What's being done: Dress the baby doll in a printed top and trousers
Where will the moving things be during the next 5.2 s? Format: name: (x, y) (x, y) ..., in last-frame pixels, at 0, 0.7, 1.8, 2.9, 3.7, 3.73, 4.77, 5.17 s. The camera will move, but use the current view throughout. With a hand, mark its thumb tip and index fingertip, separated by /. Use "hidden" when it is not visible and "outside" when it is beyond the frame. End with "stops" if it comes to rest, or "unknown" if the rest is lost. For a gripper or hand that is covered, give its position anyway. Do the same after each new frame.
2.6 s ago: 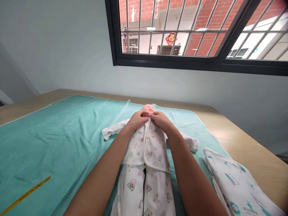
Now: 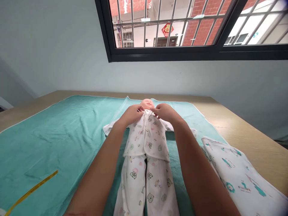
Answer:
left hand: (144, 113)/(145, 114) (149, 119)/(147, 119) (149, 122)/(148, 123) (147, 121)/(140, 122) (140, 123)/(140, 122) (140, 123)/(140, 122) (149, 133)/(147, 130) (147, 133)/(145, 132)
right hand: (151, 110)/(157, 115) (150, 117)/(152, 122) (148, 119)/(155, 123) (149, 119)/(152, 122) (156, 119)/(157, 122) (156, 120)/(157, 123) (148, 129)/(150, 132) (149, 126)/(153, 130)

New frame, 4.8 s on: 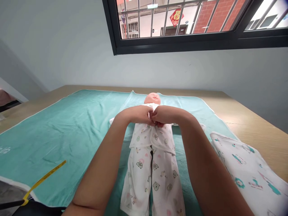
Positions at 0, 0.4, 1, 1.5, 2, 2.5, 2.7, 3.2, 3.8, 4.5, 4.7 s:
left hand: (156, 126)/(154, 124) (153, 126)/(151, 125) (152, 126)/(151, 126) (155, 126)/(153, 126) (155, 126)/(153, 126) (154, 126)/(152, 126) (153, 125)/(151, 126) (154, 123)/(150, 124) (153, 124)/(151, 125) (153, 123)/(150, 124) (151, 123)/(148, 123)
right hand: (154, 122)/(156, 125) (156, 120)/(159, 124) (154, 124)/(157, 126) (154, 122)/(157, 125) (155, 123)/(155, 125) (156, 122)/(159, 124) (158, 124)/(160, 127) (159, 125)/(160, 128) (161, 124)/(166, 126) stops

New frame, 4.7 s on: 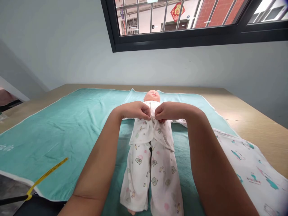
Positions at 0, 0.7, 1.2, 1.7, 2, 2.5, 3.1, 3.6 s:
white printed baby top: (152, 125) (151, 126) (150, 126) (154, 124) (167, 123) (173, 127) (169, 125) (145, 126)
left hand: (150, 120)/(147, 120) (150, 118)/(147, 113) (150, 107)/(155, 106) (156, 106)/(158, 103) (162, 108)/(162, 110) (166, 112)/(167, 112) (156, 109)/(164, 106) (151, 115)/(145, 117)
right hand: (159, 120)/(162, 122) (156, 122)/(159, 123) (152, 122)/(158, 124) (170, 114)/(172, 119) (190, 123)/(187, 125) (202, 124)/(202, 130) (196, 130)/(193, 129) (168, 112)/(166, 114)

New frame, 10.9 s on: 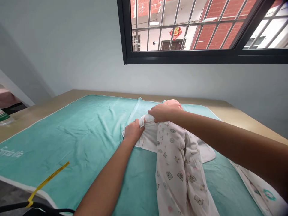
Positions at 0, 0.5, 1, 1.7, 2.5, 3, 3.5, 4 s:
baby doll in printed trousers: (178, 144) (177, 145) (180, 144) (178, 145) (172, 145) (169, 146) (165, 146) hidden
white printed baby top: (149, 135) (148, 135) (148, 135) (148, 136) (146, 135) (194, 148) (195, 147) (192, 142)
left hand: (142, 126)/(139, 125) (140, 125)/(138, 126) (140, 125)/(139, 128) (140, 123)/(139, 128) (131, 124)/(132, 118) (139, 123)/(143, 118) (172, 110)/(165, 114) unknown
right hand: (155, 119)/(157, 117) (149, 122)/(150, 119) (152, 119)/(152, 117) (144, 121)/(146, 119) (149, 112)/(146, 107) (191, 124)/(188, 123) (192, 122)/(191, 125) (201, 122)/(198, 127)

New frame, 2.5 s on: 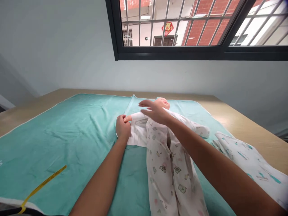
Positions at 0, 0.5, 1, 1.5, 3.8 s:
baby doll in printed trousers: (166, 140) (163, 142) (160, 142) hidden (151, 141)
white printed baby top: (140, 133) (187, 142) (187, 141) (184, 136) (178, 134)
left hand: (125, 123)/(126, 117) (133, 121)/(137, 116) (165, 107)/(159, 111) unknown
right hand: (142, 110)/(139, 105) (183, 120)/(181, 119) (185, 118)/(183, 121) (193, 117)/(190, 122) (184, 118)/(180, 122)

